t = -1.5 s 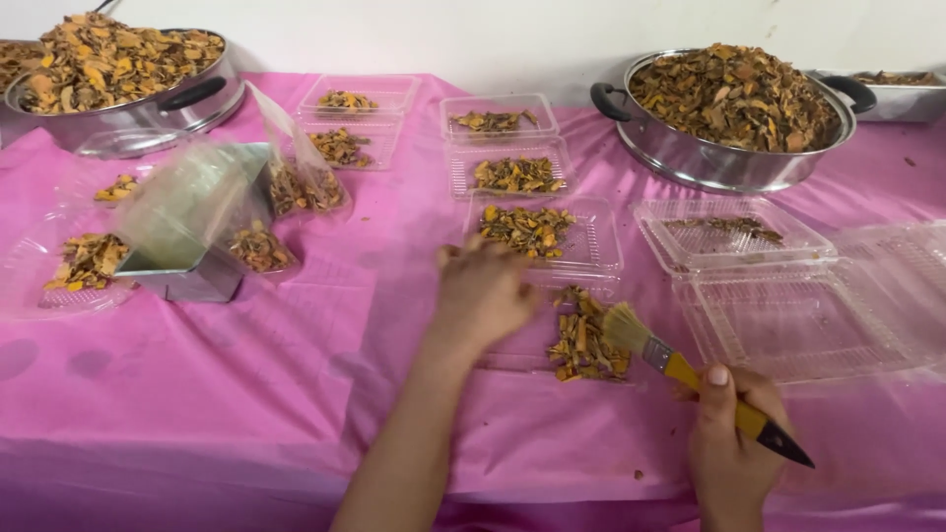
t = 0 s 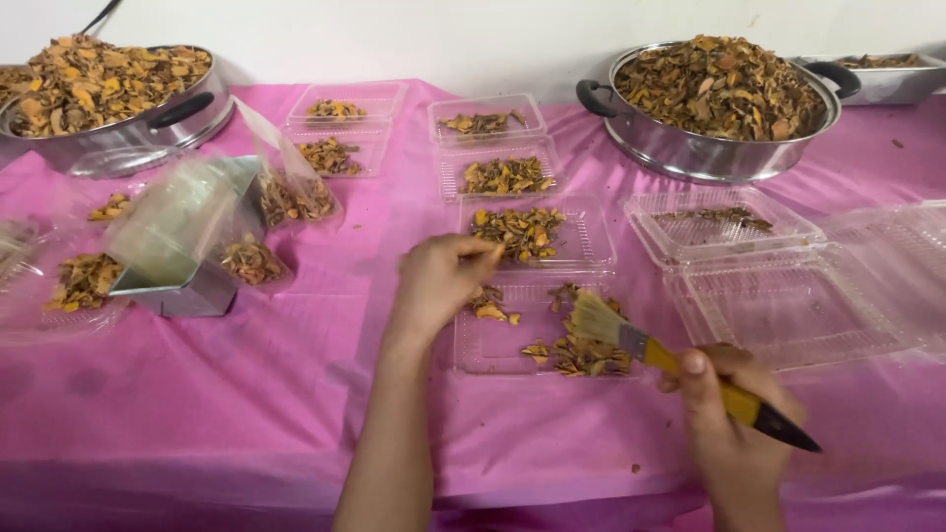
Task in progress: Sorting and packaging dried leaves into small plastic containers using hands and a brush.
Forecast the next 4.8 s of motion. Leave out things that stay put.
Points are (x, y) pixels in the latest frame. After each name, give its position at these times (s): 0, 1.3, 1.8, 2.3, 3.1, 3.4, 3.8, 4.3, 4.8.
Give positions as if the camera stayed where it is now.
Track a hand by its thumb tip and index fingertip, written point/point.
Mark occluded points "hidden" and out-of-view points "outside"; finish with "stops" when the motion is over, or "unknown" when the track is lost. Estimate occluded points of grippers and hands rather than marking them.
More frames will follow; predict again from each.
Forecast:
yellow-handled paintbrush: (677, 365) (719, 392) (715, 363) (692, 375) (641, 372) (646, 374) (688, 390) (695, 399) (696, 391)
left hand: (500, 257)/(507, 262) (547, 334)/(548, 340) (590, 295)/(601, 288) (467, 301)/(477, 299) (559, 316)/(564, 316) (548, 307)/(552, 304) (540, 325)/(530, 315) (565, 356)/(563, 348) (567, 314)/(570, 312)
right hand: (691, 354)/(678, 372) (752, 382)/(729, 394) (735, 377)/(718, 383) (715, 363)/(702, 372) (660, 377)/(653, 385) (664, 379)/(654, 379) (721, 391)/(709, 398) (726, 396)/(711, 402) (714, 418)/(694, 401)

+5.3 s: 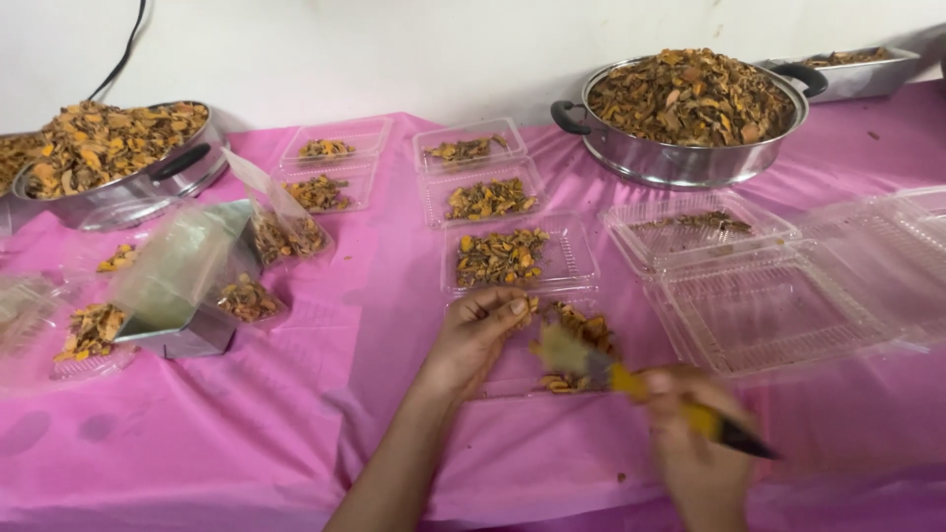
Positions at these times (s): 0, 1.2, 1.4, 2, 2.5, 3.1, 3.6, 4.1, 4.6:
yellow-handled paintbrush: (639, 386) (679, 379) (620, 370) (673, 370) (696, 375) (662, 380) (657, 384) (681, 388) (687, 390)
dried leaf piece: hidden hidden hidden hidden hidden (560, 298) (489, 305) hidden hidden
left hand: (523, 304)/(530, 295) (534, 327)/(530, 341) (536, 313)/(543, 317) (500, 311)/(499, 302) (576, 326)/(564, 346) (555, 283)/(551, 306) (487, 295)/(484, 310) (563, 375)/(547, 353) (569, 322)/(551, 340)
right hand: (659, 382)/(654, 383) (704, 390)/(693, 389) (629, 376)/(625, 385) (690, 367)/(675, 375) (721, 375)/(701, 382) (677, 372)/(669, 383) (677, 385)/(665, 388) (713, 382)/(690, 386) (722, 395)/(701, 393)

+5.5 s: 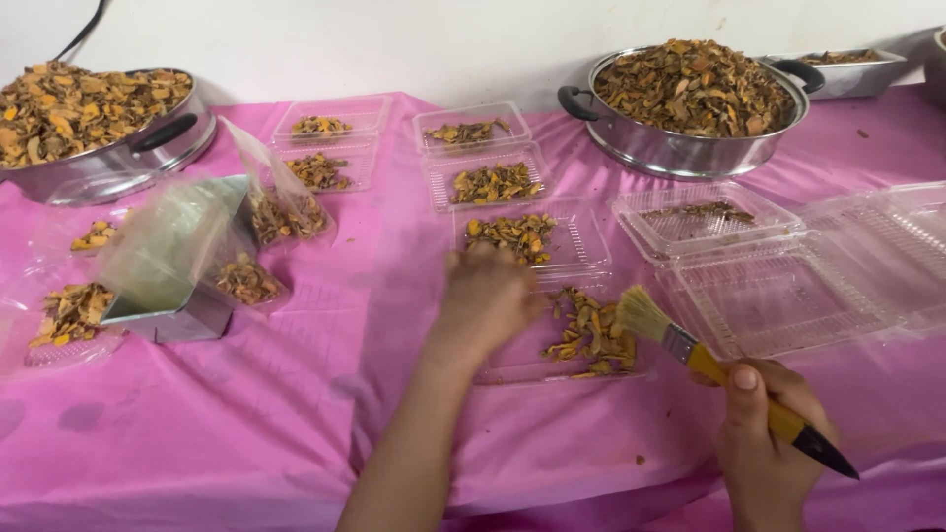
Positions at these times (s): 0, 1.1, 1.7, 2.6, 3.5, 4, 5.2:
yellow-handled paintbrush: (715, 371) (714, 360) (688, 358) (705, 382) (700, 380) (708, 357) (713, 379)
dried leaf piece: hidden (601, 279) (509, 264) hidden hidden hidden hidden
left hand: (543, 313)/(529, 309) (595, 292)/(598, 277) (508, 278)/(504, 291) (520, 347)/(528, 354) (546, 318)/(558, 316) (583, 292)/(595, 267) (574, 326)/(555, 348)
right hand: (745, 368)/(729, 375) (726, 367)/(711, 375) (705, 355)/(695, 359) (734, 373)/(717, 381) (725, 373)/(709, 380) (718, 366)/(706, 374) (745, 375)/(727, 381)

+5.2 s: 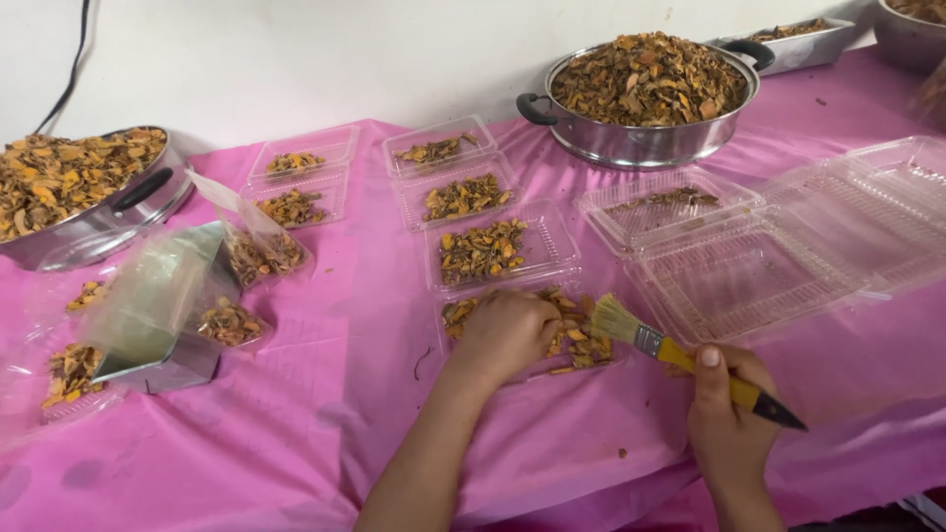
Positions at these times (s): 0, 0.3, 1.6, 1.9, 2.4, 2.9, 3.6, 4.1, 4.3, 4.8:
yellow-handled paintbrush: (683, 358) (628, 355) (679, 356) (638, 351) (620, 343) (641, 319) (694, 353) (699, 355) (713, 354) (625, 355)
dried leaf piece: hidden hidden hidden (541, 292) (536, 273) (526, 266) hidden hidden hidden hidden
left hand: (548, 322)/(532, 346) (558, 304)/(562, 316) (543, 313)/(543, 326) (542, 295)/(554, 291) (536, 286)/(549, 282) (524, 283)/(533, 282) (480, 321)/(473, 325) (526, 360)/(532, 367) (557, 332)/(559, 338) (553, 303)/(558, 288)
right hand: (710, 350)/(698, 358) (659, 364)/(650, 371) (703, 349)/(688, 356) (650, 345)/(645, 353) (639, 332)/(634, 348) (648, 324)/(638, 339) (713, 333)/(692, 354) (727, 340)/(706, 353) (749, 343)/(726, 353) (647, 362)/(640, 368)

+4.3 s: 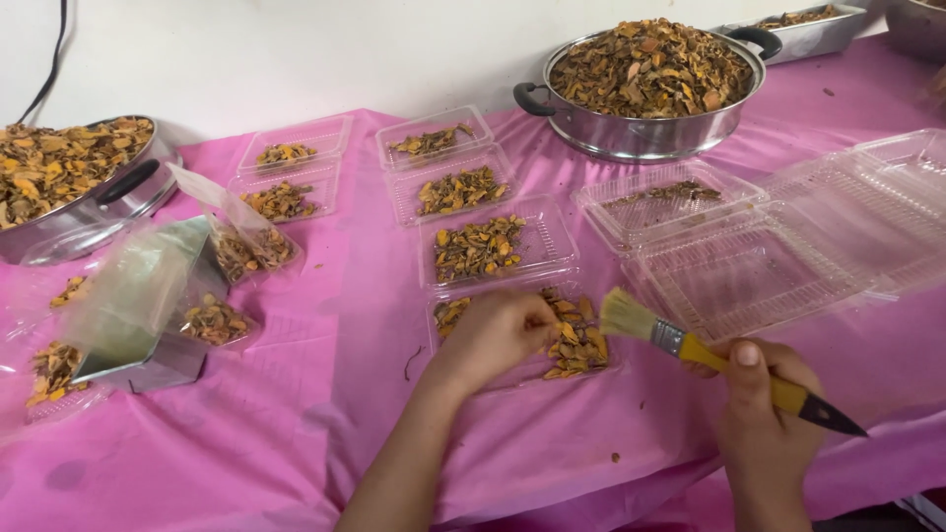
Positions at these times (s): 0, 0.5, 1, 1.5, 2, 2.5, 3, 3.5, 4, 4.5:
yellow-handled paintbrush: (709, 356) (619, 357) (682, 357) (606, 346) (626, 323) (657, 346) (719, 343) (725, 343) (645, 356) (651, 335)
dried leaf piece: hidden hidden hidden (545, 282) (507, 265) hidden hidden hidden hidden hidden
dried leaf piece: hidden hidden hidden hidden hidden hidden hidden hidden (533, 294) (522, 276)
left hand: (550, 332)/(552, 338) (546, 303)/(551, 287) (531, 322)/(540, 291) (535, 292)/(544, 282) (504, 275)/(514, 263) (472, 294)/(481, 292) (549, 336)/(525, 339) (531, 310)/(525, 322) (529, 295)/(544, 285) (518, 280)/(523, 264)
right hand: (747, 345)/(723, 354) (642, 365)/(634, 371) (697, 352)/(678, 358) (629, 351)/(632, 361) (629, 347)/(616, 344) (675, 340)/(661, 345) (750, 329)/(724, 347) (766, 343)/(734, 352) (659, 345)/(644, 350) (655, 346)/(644, 361)

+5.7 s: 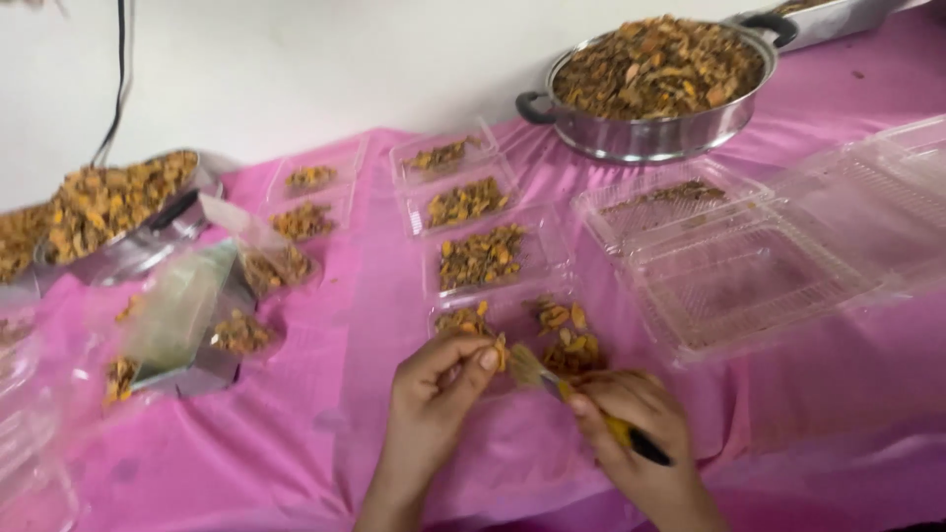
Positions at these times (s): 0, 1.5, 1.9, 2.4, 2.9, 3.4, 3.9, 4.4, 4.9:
yellow-handled paintbrush: (573, 396) (629, 354) (635, 314) (634, 355) (692, 359) (656, 337) (614, 345) (636, 351) (702, 352)
dried leaf piece: hidden hidden hidden hidden hidden (547, 305) (528, 280) (471, 312) hidden
left hand: (492, 356)/(503, 359) (532, 275)/(542, 264) (529, 269)/(539, 256) (449, 330)/(457, 319) (545, 329)/(541, 321) (542, 293)/(548, 306) (523, 275)/(537, 279) (474, 310)/(472, 319) (543, 339)/(538, 344)
right hand: (585, 406)/(582, 408) (642, 346)/(636, 360) (640, 323)/(635, 325) (647, 349)/(641, 351) (716, 351)/(701, 360) (667, 344)/(657, 343) (620, 342)/(614, 351) (643, 344)/(632, 354) (724, 339)/(710, 347)

